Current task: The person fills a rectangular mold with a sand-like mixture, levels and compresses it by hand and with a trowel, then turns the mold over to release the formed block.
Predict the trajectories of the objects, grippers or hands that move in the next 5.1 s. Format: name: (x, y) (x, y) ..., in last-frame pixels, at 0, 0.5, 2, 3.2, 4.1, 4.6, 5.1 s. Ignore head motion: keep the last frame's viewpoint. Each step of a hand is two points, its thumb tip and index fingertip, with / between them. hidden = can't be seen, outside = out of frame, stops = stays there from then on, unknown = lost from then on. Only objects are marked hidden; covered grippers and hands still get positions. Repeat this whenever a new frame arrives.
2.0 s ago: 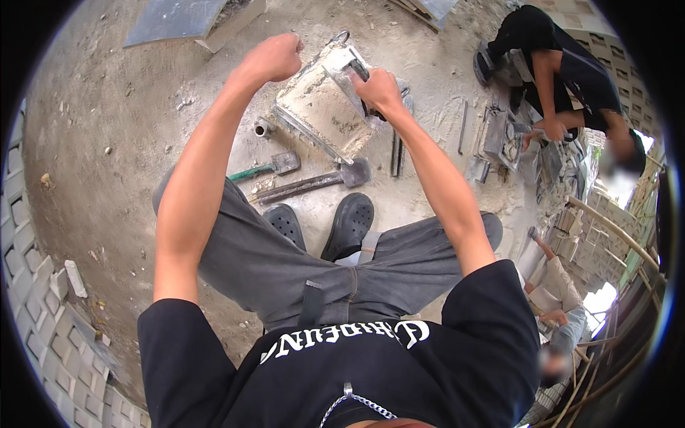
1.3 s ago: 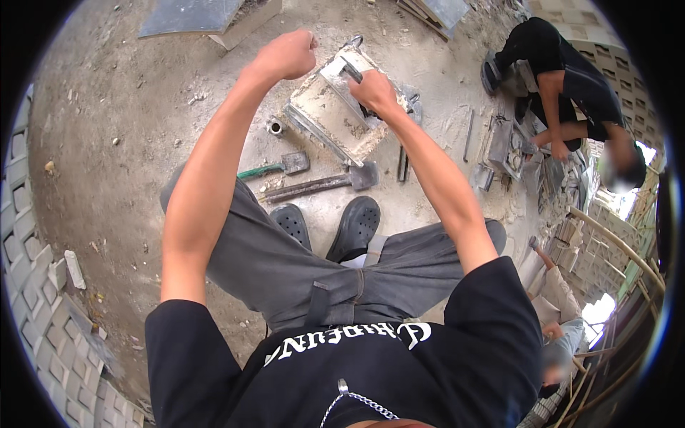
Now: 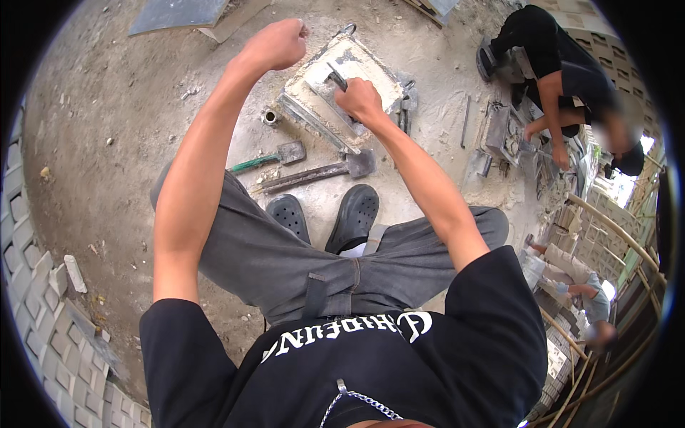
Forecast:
flat rectangular finishing trowel: (336, 90) (347, 73) (447, 84) (449, 87) (440, 88) (434, 86) (432, 90)
left hand: (296, 39)/(299, 32) (290, 37)/(294, 32) (387, 123)/(387, 89) (385, 111)/(377, 79) (398, 118)/(393, 85) (397, 127)/(396, 96) (358, 96)/(327, 74)
right hand: (336, 89)/(345, 92) (348, 74)/(356, 76) (454, 79)/(452, 91) (453, 81)/(450, 90) (444, 81)/(444, 89) (434, 79)/(436, 87) (433, 83)/(436, 89)

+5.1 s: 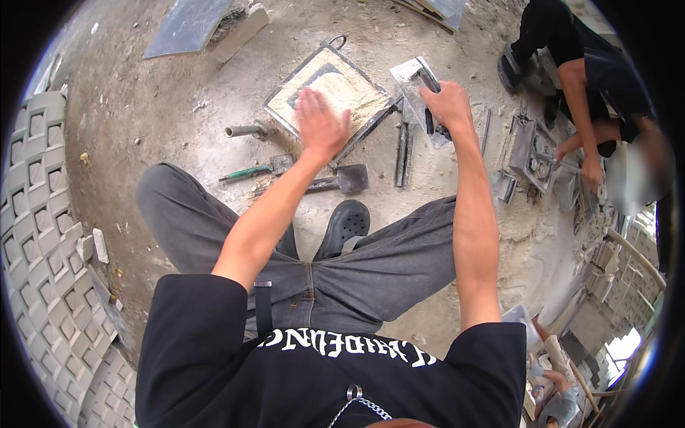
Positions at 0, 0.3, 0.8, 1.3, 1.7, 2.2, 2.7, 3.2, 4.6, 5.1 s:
flat rectangular finishing trowel: (424, 98) (418, 95) (343, 77) (339, 84) (334, 81) (346, 83) (335, 88) (332, 94) (423, 199) (423, 199)
left hand: (347, 109)/(314, 88) (389, 130)/(369, 95) (312, 153)/(309, 118) (317, 143)/(311, 137) (315, 141)/(305, 137) (316, 144)/(307, 139) (315, 142)/(305, 137) (318, 156)/(309, 142) (374, 125)/(378, 91) (375, 123)/(375, 87)
right hand: (421, 91)/(431, 98) (417, 90)/(426, 97) (346, 78)/(360, 84) (344, 77)/(357, 80) (338, 79)/(353, 81) (350, 76)/(362, 78) (340, 84)/(352, 86) (341, 89)/(352, 92) (424, 254)/(431, 263) (418, 268)/(419, 273)

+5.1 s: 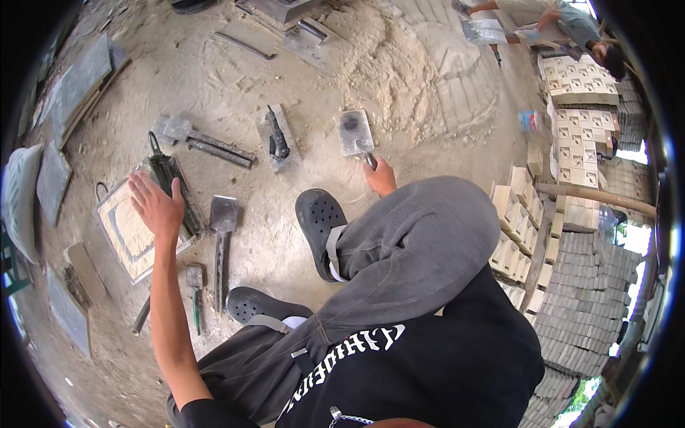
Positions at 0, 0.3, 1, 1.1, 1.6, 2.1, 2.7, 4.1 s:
small metal scoop shovel: (358, 137) (367, 135) (366, 98) (369, 94) (349, 85) (167, 175) (129, 225) (311, 96)
left hand: (173, 178)/(137, 172) (175, 176)/(139, 167) (151, 220)/(119, 216) (148, 222)/(118, 218) (96, 241)/(81, 225) (113, 208)/(106, 208) (129, 215)/(113, 208) (145, 170)/(143, 163)
right hand: (363, 163)/(371, 163) (379, 147)/(379, 161) (372, 103)/(372, 112) (375, 100)/(376, 107) (370, 101)/(371, 111) (195, 157)/(201, 149) (133, 199)/(144, 184) (342, 96)/(343, 91)

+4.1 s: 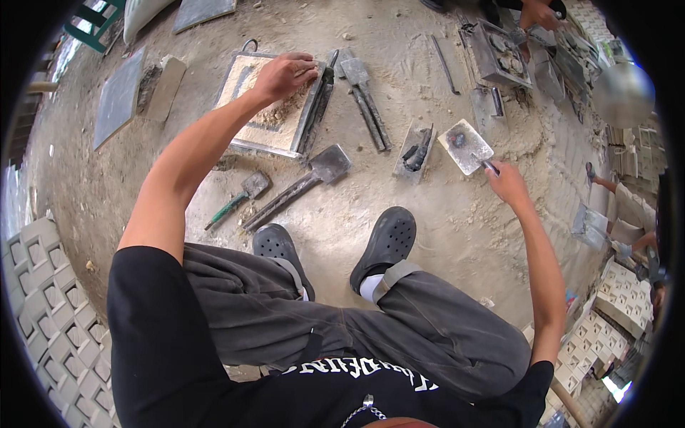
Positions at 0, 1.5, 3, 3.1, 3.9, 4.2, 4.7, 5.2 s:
small metal scoop shovel: (468, 149) (472, 154) (317, 60) (308, 60) (339, 33) (464, 102) (474, 166) (458, 157)
left hand: (313, 71)/(314, 65) (339, 33)/(334, 25) (264, 92)/(256, 78) (266, 93)/(255, 76) (267, 83)/(231, 75) (271, 96)/(250, 77) (239, 80)/(240, 70) (251, 80)/(254, 69)
right hand: (488, 170)/(490, 166) (491, 195)/(493, 189) (376, 70)/(377, 62) (367, 69)/(369, 61) (390, 60)/(390, 44) (474, 131)/(476, 128) (469, 190)/(472, 192) (415, 141)/(421, 155)

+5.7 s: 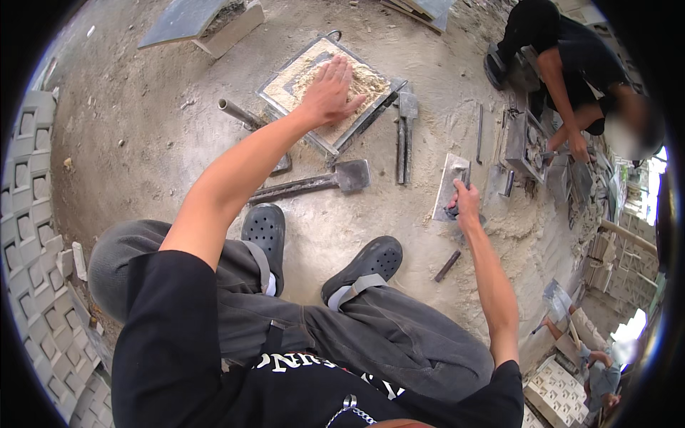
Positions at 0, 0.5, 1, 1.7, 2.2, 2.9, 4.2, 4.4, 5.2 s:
flat rectangular finishing trowel: (453, 189) (399, 107) (348, 87) (331, 78) (320, 82) (304, 90) (316, 81) (332, 60) (340, 59)
left hand: (363, 93)/(346, 60) (366, 130)/(359, 76) (274, 47)/(270, 24) outside outside outside outside outside outside
right hand: (456, 180)/(455, 185) (411, 86)/(414, 100) (346, 69)/(352, 86) (333, 72)/(342, 90) (321, 75)/(330, 94) (302, 85)/(315, 100) (315, 83)/(328, 91) (329, 67)/(345, 77) (333, 62)/(348, 73)

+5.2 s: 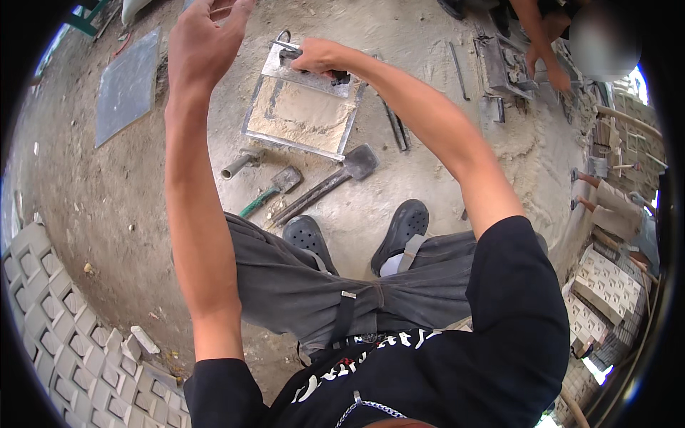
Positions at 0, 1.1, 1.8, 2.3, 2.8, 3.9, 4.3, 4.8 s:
flat rectangular finishing trowel: (307, 70) (465, 82) (410, 80) (316, 86) (300, 80) (305, 74) (307, 80) (300, 94)
left hand: outside (355, 80)/(324, 46) (369, 110)/(340, 72) (335, 174)/(302, 156) (302, 84)/(280, 101) (269, 34)/(249, 73) (245, 25)/(229, 68) (250, 18)/(243, 59)
right hand: (298, 69)/(317, 73) (456, 66)/(465, 78) (399, 74)/(411, 82) (313, 82)/(322, 85) (298, 82)/(302, 78) (303, 73)/(309, 74) (303, 76)/(316, 78) (290, 89)/(306, 87)

